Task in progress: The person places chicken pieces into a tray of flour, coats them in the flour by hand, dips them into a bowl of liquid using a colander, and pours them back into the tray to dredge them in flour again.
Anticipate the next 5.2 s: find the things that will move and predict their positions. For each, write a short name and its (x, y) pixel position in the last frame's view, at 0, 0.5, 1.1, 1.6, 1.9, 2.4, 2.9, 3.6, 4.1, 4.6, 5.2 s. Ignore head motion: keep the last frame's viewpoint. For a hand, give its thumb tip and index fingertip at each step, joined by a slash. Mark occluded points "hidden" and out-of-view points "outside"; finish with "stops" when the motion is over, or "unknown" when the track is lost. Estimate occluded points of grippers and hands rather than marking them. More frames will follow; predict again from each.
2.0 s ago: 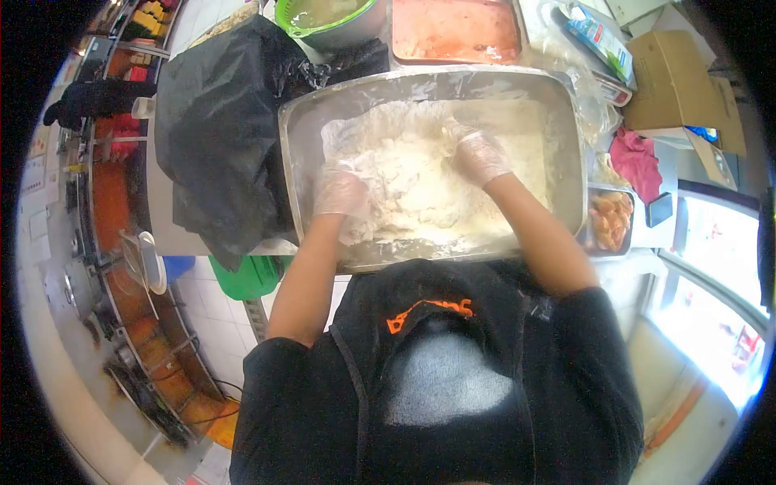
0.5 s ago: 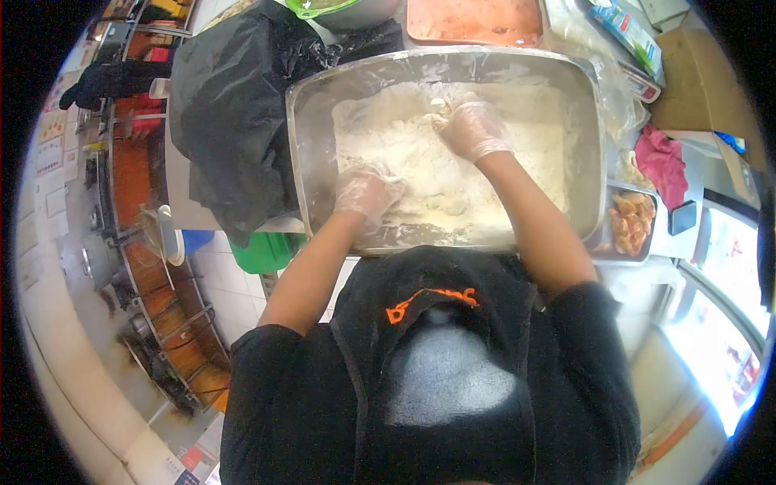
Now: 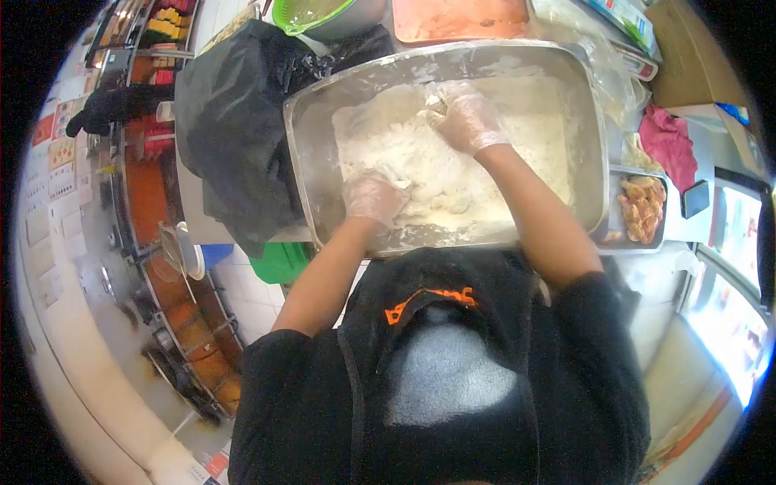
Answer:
batch of chicken pieces: (422, 164) (422, 160) (414, 156) (395, 35) outside (303, 12) (411, 181) (415, 175) (406, 138) (366, 43) (381, 185)
left hand: (411, 188)/(383, 185) (404, 184)/(392, 163) (367, 145)/(368, 151) (362, 191)/(358, 189) (369, 179)/(362, 185) (307, 21)/(303, 21) (362, 103)/(360, 80) (378, 193)/(383, 185) (372, 154)/(374, 134) (388, 177)/(368, 158) (388, 186)/(367, 150)
right hand: (427, 113)/(435, 103) (432, 112)/(438, 109) (440, 104)/(445, 95) (377, 33)/(368, 26) outside (467, 80)/(476, 60) (476, 171)/(479, 162) (469, 164)/(461, 143) (420, 119)/(411, 105) (354, 28)/(355, 33) outside

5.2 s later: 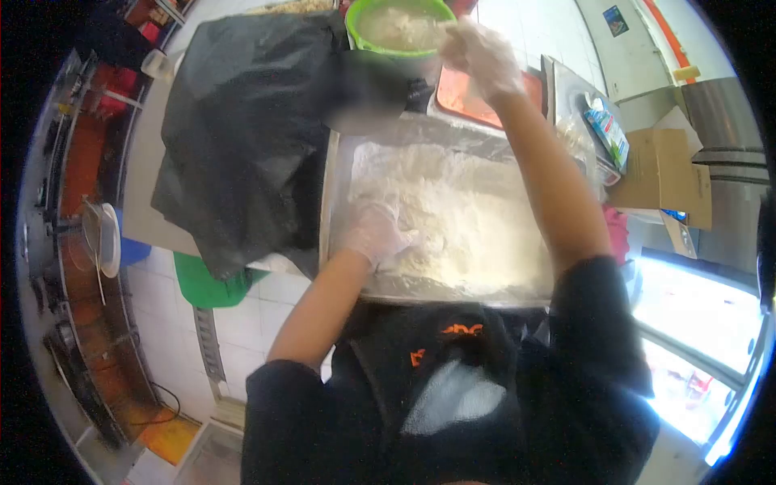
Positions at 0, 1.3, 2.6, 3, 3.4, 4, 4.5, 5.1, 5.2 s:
batch of chicken pieces: (406, 236) (391, 227) (427, 206) (449, 200) (425, 62) (400, 23) (427, 31) stops
left hand: (413, 239)/(393, 198) (363, 218)/(370, 205) (372, 208)/(372, 203) (379, 205)/(377, 194) (380, 203)/(382, 192) (391, 37)/(412, 20) (413, 182)/(411, 170) (432, 215)/(434, 196) (417, 210)/(423, 194)
right hand: (453, 43)/(445, 40) (427, 238)/(416, 228) (429, 230)/(420, 222) (452, 223)/(453, 218) (412, 69)/(407, 66) (524, 155)/(517, 129) (498, 261)/(508, 208) (426, 215)/(423, 185) (419, 213)/(415, 188)

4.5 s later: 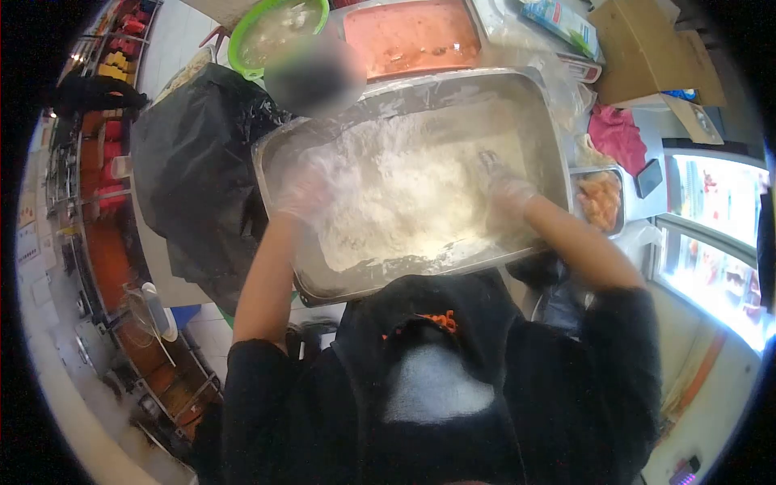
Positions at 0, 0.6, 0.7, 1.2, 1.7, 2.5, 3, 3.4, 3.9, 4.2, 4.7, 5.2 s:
left hand: (342, 174)/(338, 162) (382, 193)/(383, 172) (366, 195)/(370, 175) (335, 205)/(337, 186) (354, 214)/(355, 205) (380, 243)/(395, 223) (373, 206)/(370, 189) (333, 192)/(325, 180) (323, 196)/(326, 187) (339, 180)/(337, 168) (362, 238)/(364, 229) (378, 213)/(380, 199)
right hand: (484, 211)/(472, 151) (383, 194)/(369, 166) (368, 197)/(354, 175) (373, 187)/(357, 156) (395, 193)/(379, 178) (434, 231)/(417, 207) (390, 225)/(378, 189) (360, 228)/(345, 206) (347, 218)/(336, 198) (377, 159)/(376, 128) (417, 198)/(406, 186) (403, 217)/(389, 194)

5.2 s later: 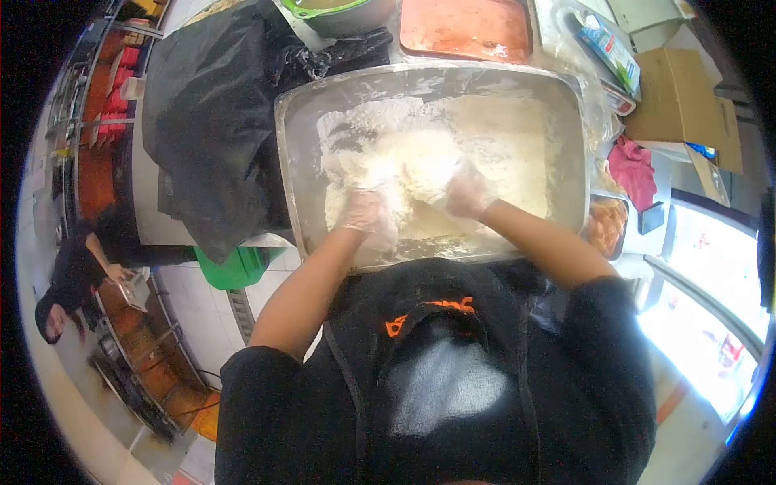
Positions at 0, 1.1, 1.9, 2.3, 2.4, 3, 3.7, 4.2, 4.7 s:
green plastic colander: (327, 6) (327, 6) (327, 6) (327, 6) (327, 6) outside outside stops
left hand: (393, 186)/(397, 172) (425, 137)/(436, 138) (422, 107)/(452, 110) (395, 123)/(427, 102) (410, 111)/(432, 100) (309, 21)/(310, 21) outside stops
right hand: (420, 195)/(410, 169) (418, 189)/(421, 187) (443, 188)/(438, 175) (426, 196)/(429, 193) (428, 206)/(431, 200) outside outside outside outside

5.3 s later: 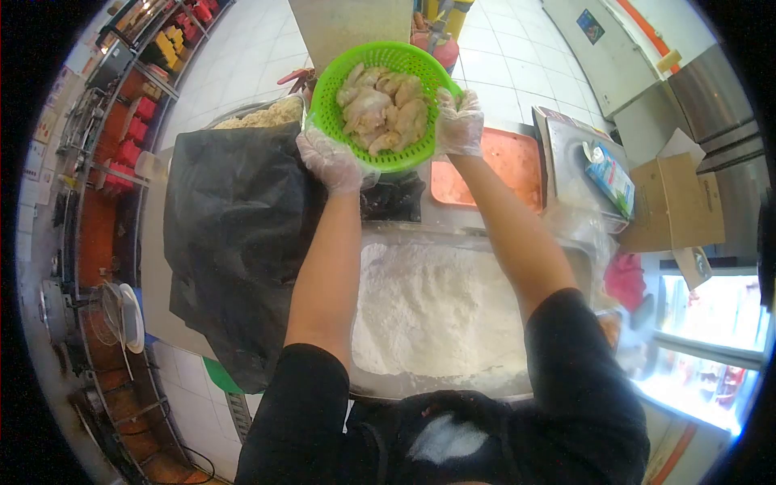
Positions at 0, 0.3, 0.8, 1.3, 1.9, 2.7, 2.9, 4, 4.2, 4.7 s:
green plastic colander: (383, 107) (383, 107) (383, 106) (384, 106) (384, 106) (476, 297) (476, 342) (389, 168) stops
batch of chicken pieces: (383, 109) (383, 109) (383, 109) (384, 109) (386, 108) hidden hidden (472, 342) stops
left hand: (315, 130)/(319, 123) (316, 129)/(320, 123) (318, 130)/(320, 124) (315, 130)/(321, 125) (315, 126)/(321, 124) (405, 348)/(408, 344) (408, 364)/(413, 361) (370, 286)/(378, 282) (389, 307)/(391, 293) (432, 311)/(437, 292)
right hand: (440, 92)/(448, 96) (440, 92)/(448, 96) (441, 93)/(450, 97) (442, 93)/(450, 97) (441, 97)/(450, 97) (533, 311)/(543, 311) (532, 349)/(538, 342) (444, 201)/(442, 203) (471, 271)/(461, 263) (505, 290)/(496, 292)

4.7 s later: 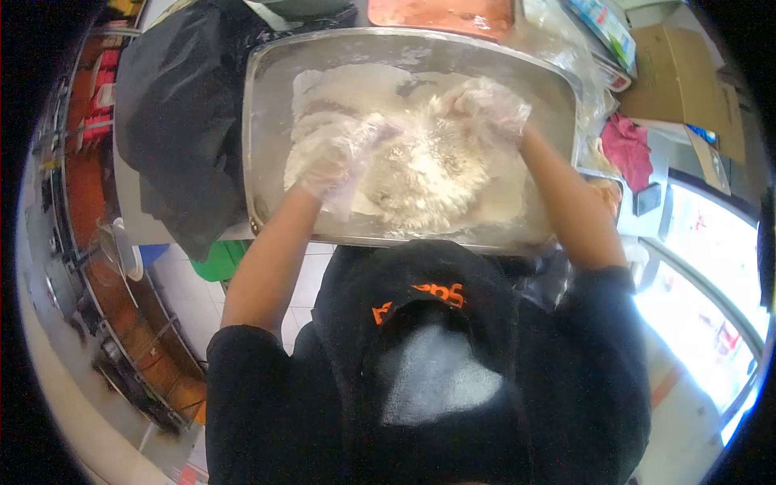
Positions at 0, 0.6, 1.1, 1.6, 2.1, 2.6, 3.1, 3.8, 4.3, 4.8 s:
batch of chicken pieces: (427, 179) (425, 187) (430, 172) (399, 121) (405, 143) (398, 167) (413, 142) (419, 155) (398, 166) (394, 159)
left hand: (363, 132)/(369, 110) (383, 148)/(380, 147) (357, 129)/(356, 113) (374, 124)/(369, 113) (378, 74)/(367, 78) (328, 165)/(334, 135) (364, 149)/(374, 129) (403, 156)/(400, 150) (314, 131)/(325, 111) (351, 133)/(358, 114)
right hand: (454, 105)/(444, 110) (445, 131)/(432, 138) (484, 107)/(481, 112) (429, 131)/(420, 129) (410, 71)/(404, 71) (444, 113)/(446, 105) (445, 123)/(424, 123) (436, 128)/(422, 124) (501, 99)/(494, 96) (426, 131)/(415, 136)

